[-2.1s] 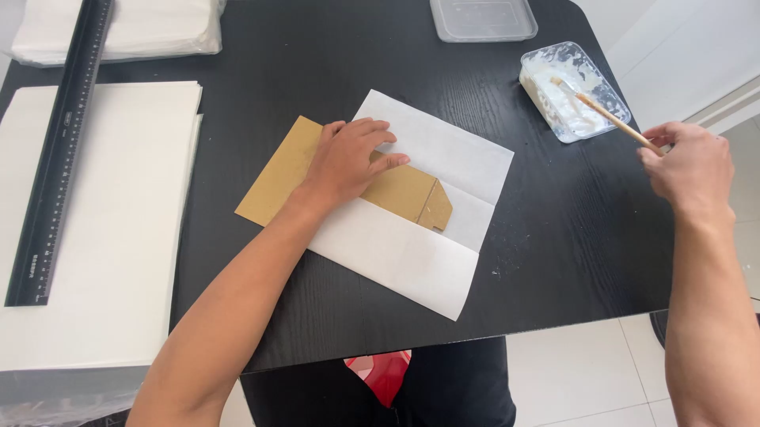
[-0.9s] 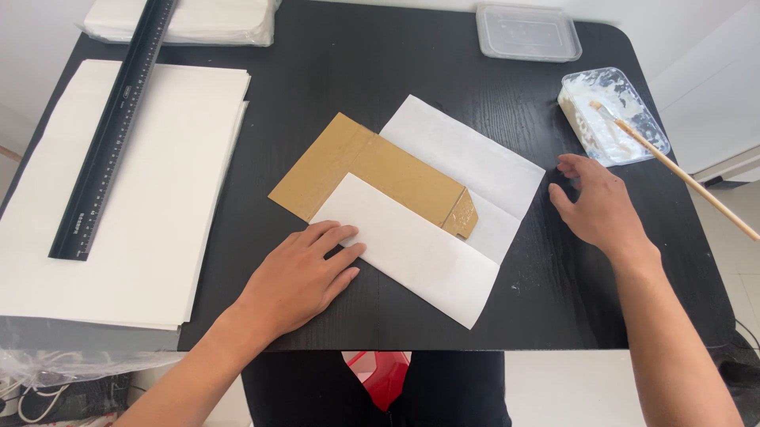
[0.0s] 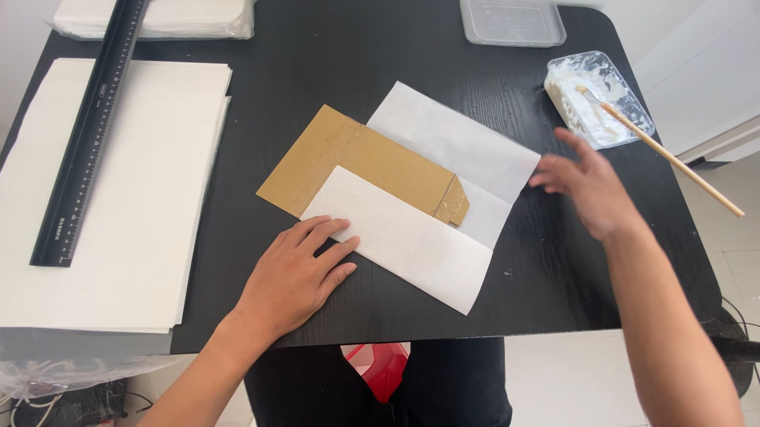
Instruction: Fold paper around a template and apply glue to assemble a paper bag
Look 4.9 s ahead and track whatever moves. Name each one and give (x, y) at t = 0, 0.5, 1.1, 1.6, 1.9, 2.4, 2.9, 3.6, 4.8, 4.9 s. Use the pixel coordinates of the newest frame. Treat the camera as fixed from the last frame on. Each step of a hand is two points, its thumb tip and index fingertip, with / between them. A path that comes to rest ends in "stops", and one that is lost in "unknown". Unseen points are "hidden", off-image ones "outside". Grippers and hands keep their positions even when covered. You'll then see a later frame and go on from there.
white paper sheet: (419, 213) (416, 207) (417, 207) (416, 205) (419, 196) stops
left hand: (352, 266)/(355, 243) (354, 263)/(355, 244) (356, 262)/(356, 241) (378, 249)/(384, 219) (389, 241)/(393, 209) (390, 241)/(393, 207) (390, 240)/(394, 207) (391, 241)/(392, 205) (386, 243)/(354, 215) (386, 243)/(353, 215)
right hand: (544, 160)/(555, 131) (475, 99)/(482, 109) (472, 98)/(475, 102) (461, 126)/(462, 125) (442, 174)/(441, 174) (435, 194)/(435, 194) (435, 199)/(437, 198) (435, 196)/(437, 198) (405, 215)/(408, 208) (395, 193)/(386, 173)

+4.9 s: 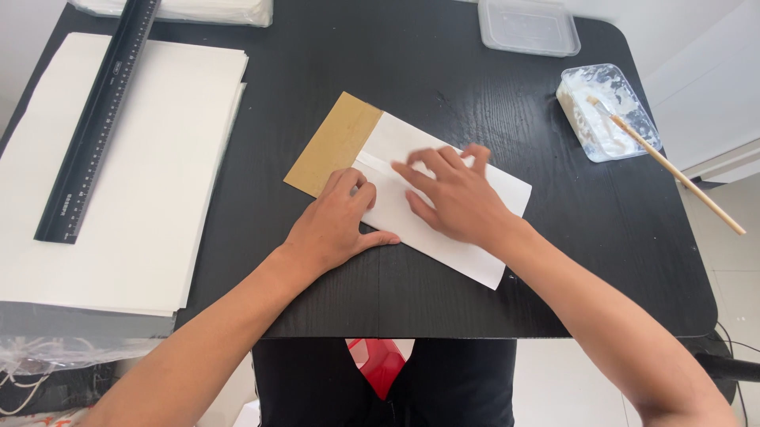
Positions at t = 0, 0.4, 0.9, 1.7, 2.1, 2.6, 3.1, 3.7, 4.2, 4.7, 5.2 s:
white paper sheet: (432, 193) (431, 194) (433, 195) (430, 200) (399, 214) (397, 214) (393, 215) (394, 215) (393, 213) (393, 208) (392, 197)
brown cardboard template: (334, 144) (334, 144) (334, 144) (355, 127) (380, 109) (373, 106) (377, 106) (379, 108) (381, 107) (382, 104) (384, 96)
left hand: (395, 241)/(364, 210) (395, 242)/(360, 215) (392, 240)/(361, 215) (363, 186)/(350, 156) (345, 150)/(351, 135) (347, 145)/(350, 136) (374, 189)/(386, 177) (370, 211)/(384, 209) (367, 214)/(396, 211) (374, 230)/(389, 238) (385, 272)/(387, 273)
right hand: (408, 192)/(400, 171) (395, 181)/(369, 153) (390, 232)/(414, 184) (554, 217)/(553, 193) (431, 192)/(419, 176) (403, 155)/(386, 128) (396, 157)/(383, 119) (396, 159)/(383, 131) (398, 154)/(385, 123) (400, 147)/(388, 116) (408, 140)/(396, 110)

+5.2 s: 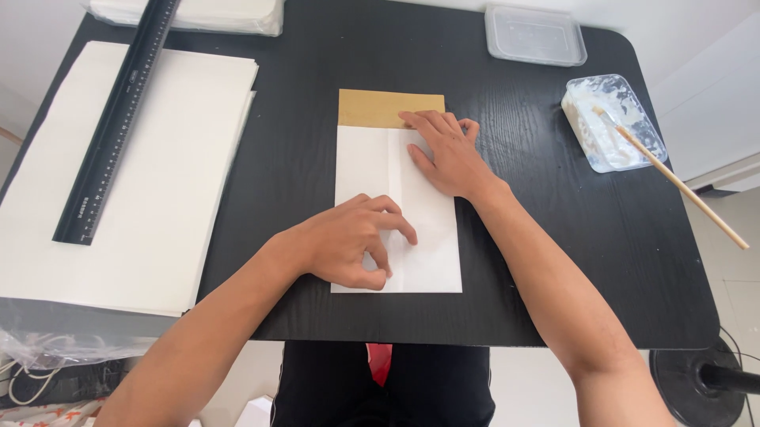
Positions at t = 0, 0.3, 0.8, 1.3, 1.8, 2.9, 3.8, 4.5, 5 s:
left hand: (387, 279)/(389, 280) (382, 273)/(385, 269) (360, 183)/(366, 156) (365, 187)/(368, 162) (369, 187)/(367, 163) stops
right hand: (413, 148)/(402, 119) (414, 149)/(401, 120) (411, 157)/(399, 135) (379, 215)/(380, 147) (375, 283)/(363, 202) (364, 403)/(316, 320) (450, 371)/(467, 304) (401, 278)/(388, 228) (415, 368)/(381, 300)

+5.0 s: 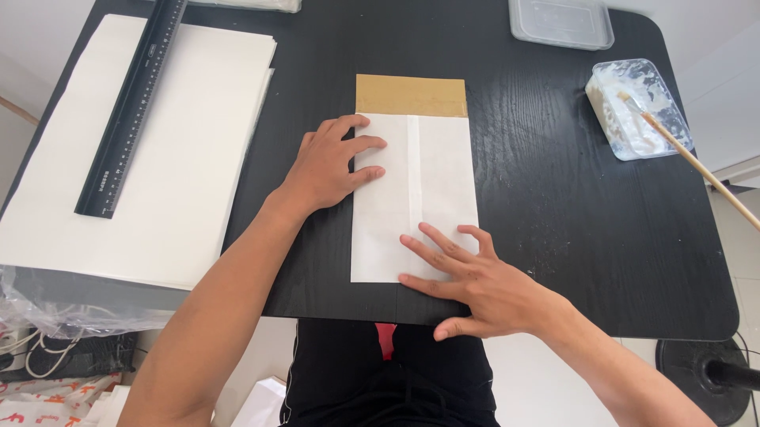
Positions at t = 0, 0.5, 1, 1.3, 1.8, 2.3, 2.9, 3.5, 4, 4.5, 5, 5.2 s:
left hand: (383, 168)/(383, 149) (383, 168)/(383, 148) (384, 169)/(383, 147) (382, 168)/(383, 146) (382, 169)/(383, 147) (384, 170)/(382, 148) (380, 169)/(381, 149) (384, 173)/(380, 151) (388, 176)/(393, 159) (414, 213)/(422, 208) (413, 211)/(422, 192) (405, 190)/(418, 179)
right hand: (432, 349)/(398, 281) (429, 274)/(419, 222) (417, 248)/(409, 209) (414, 170)/(413, 142) (399, 181)/(411, 121) (383, 289)/(370, 198) (369, 384)/(338, 292) (445, 291)/(480, 230) (476, 317)/(496, 257) (418, 303)/(424, 254) (419, 311)/(424, 275) (441, 300)/(444, 263)

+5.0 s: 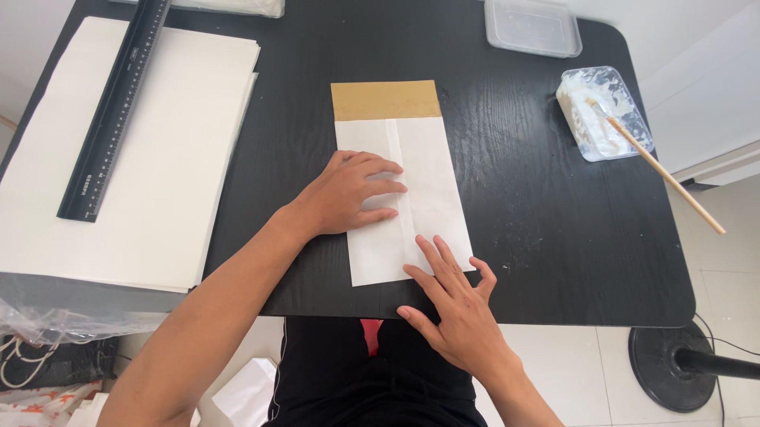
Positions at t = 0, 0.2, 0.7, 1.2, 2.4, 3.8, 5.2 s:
left hand: (394, 212)/(402, 193) (386, 192)/(398, 181) (397, 211)/(412, 192) (395, 218)/(400, 220) (384, 194)/(390, 193) (397, 209)/(404, 206) (325, 225)/(350, 218)
right hand: (400, 306)/(404, 272) (421, 295)/(423, 261) (435, 278)/(443, 241) (436, 270)/(446, 224) (364, 341)/(377, 287) (354, 319)/(379, 263) (357, 314)/(380, 261)

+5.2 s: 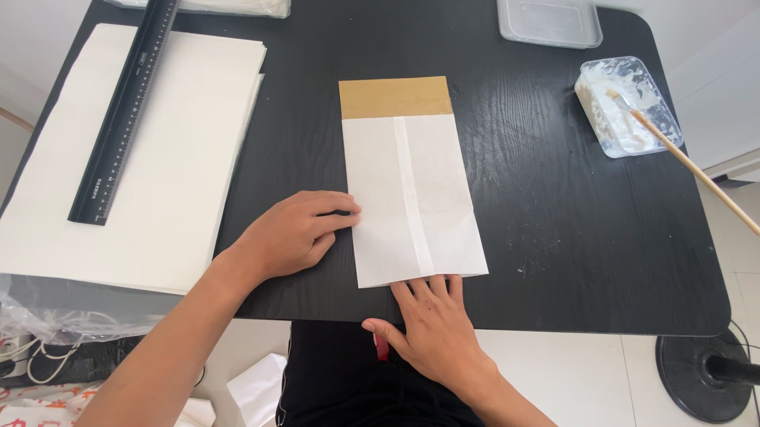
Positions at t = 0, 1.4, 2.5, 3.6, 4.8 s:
white paper sheet: (411, 193) (397, 171) (402, 170) (395, 169) (401, 173)
brown cardboard template: (395, 97) (368, 89) (371, 89) (369, 87) (383, 86)
left hand: (331, 228)/(357, 220) (363, 201)/(372, 205) (431, 181)/(422, 190) (364, 189)/(367, 187) (393, 146)/(396, 134)
right hand: (364, 320)/(387, 264) (365, 266)/(402, 204) (367, 271)/(391, 223) (468, 215)/(475, 171) (456, 183)/(454, 179)

